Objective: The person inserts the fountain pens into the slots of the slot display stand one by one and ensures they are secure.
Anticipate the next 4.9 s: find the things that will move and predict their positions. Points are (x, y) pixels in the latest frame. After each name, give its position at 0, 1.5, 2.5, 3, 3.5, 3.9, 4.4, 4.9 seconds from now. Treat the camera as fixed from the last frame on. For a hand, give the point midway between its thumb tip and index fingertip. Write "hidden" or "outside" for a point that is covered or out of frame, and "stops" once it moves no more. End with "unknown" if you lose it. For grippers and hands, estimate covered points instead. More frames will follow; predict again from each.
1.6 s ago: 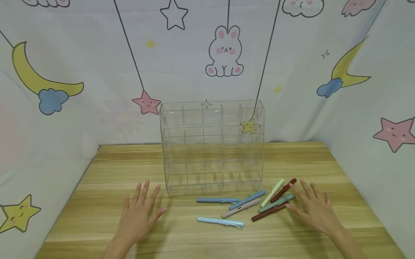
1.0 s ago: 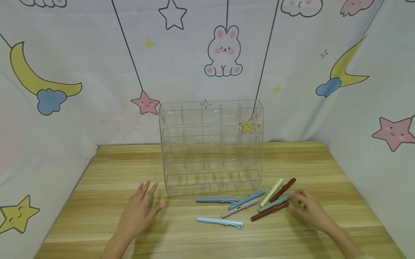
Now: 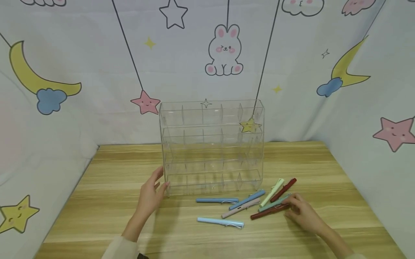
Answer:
dark red fountain pen: (270, 212) (270, 211) (270, 208) (264, 196) (256, 189) (247, 187) (237, 184) (223, 180)
right hand: (278, 207) (278, 209) (280, 208) (274, 197) (264, 189) (256, 187) (246, 183) (233, 178)

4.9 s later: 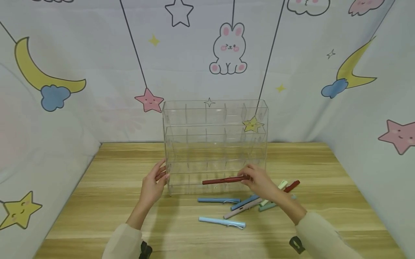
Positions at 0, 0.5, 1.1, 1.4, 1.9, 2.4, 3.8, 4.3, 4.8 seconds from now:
dark red fountain pen: (226, 180) (212, 178) (201, 180) (196, 180) (190, 181) stops
right hand: (235, 178) (221, 176) (208, 177) (202, 177) (196, 181) (194, 179) (197, 181) (212, 184) (231, 186)

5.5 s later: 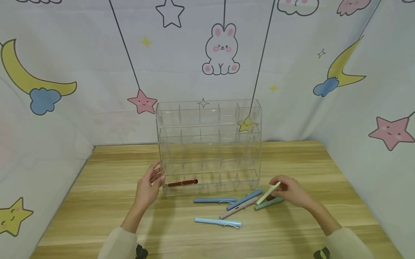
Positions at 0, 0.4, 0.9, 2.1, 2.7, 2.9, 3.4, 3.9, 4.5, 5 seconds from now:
sage green fountain pen: (272, 201) (272, 202) (273, 202) (275, 210) (269, 203) (265, 199) (253, 192) (239, 185) (223, 181) (215, 180)
right hand: (266, 188) (278, 194) (278, 198) (279, 207) (277, 201) (273, 198) (260, 192) (246, 185) (231, 180) (221, 179)

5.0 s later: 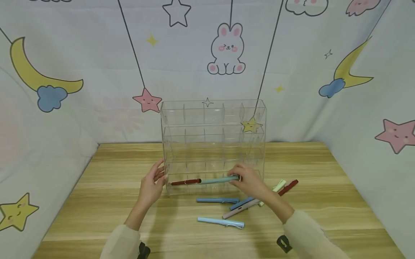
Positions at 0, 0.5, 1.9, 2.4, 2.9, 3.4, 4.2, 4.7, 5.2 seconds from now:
sage green fountain pen: (219, 180) (213, 180) stops
right hand: (225, 179) (215, 180) (215, 180) (214, 180) (215, 181) (226, 190) (273, 190) (282, 189) (283, 190)

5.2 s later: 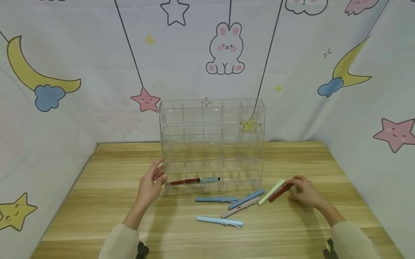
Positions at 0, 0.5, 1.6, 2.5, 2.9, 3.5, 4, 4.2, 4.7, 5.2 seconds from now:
dark red fountain pen: (283, 190) (281, 201) (278, 207) (261, 198) (255, 188) (245, 179) (238, 179) (235, 178) (231, 179) (229, 179)
right hand: (282, 189) (282, 195) (280, 206) (267, 197) (259, 188) (250, 179) (241, 179) (238, 178) (231, 178) (226, 179)

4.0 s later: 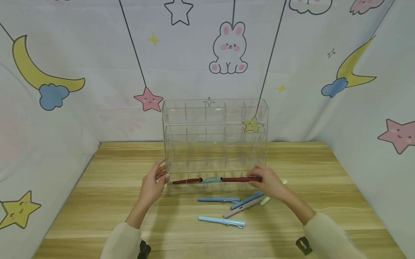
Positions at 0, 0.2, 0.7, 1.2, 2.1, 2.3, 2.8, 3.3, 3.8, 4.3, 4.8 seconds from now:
dark red fountain pen: (241, 179) (238, 178) (233, 179) stops
right hand: (244, 180) (241, 178) (233, 178) (228, 179) (233, 173) (235, 174) (234, 178) (234, 177) (233, 178) (234, 179) (245, 179)

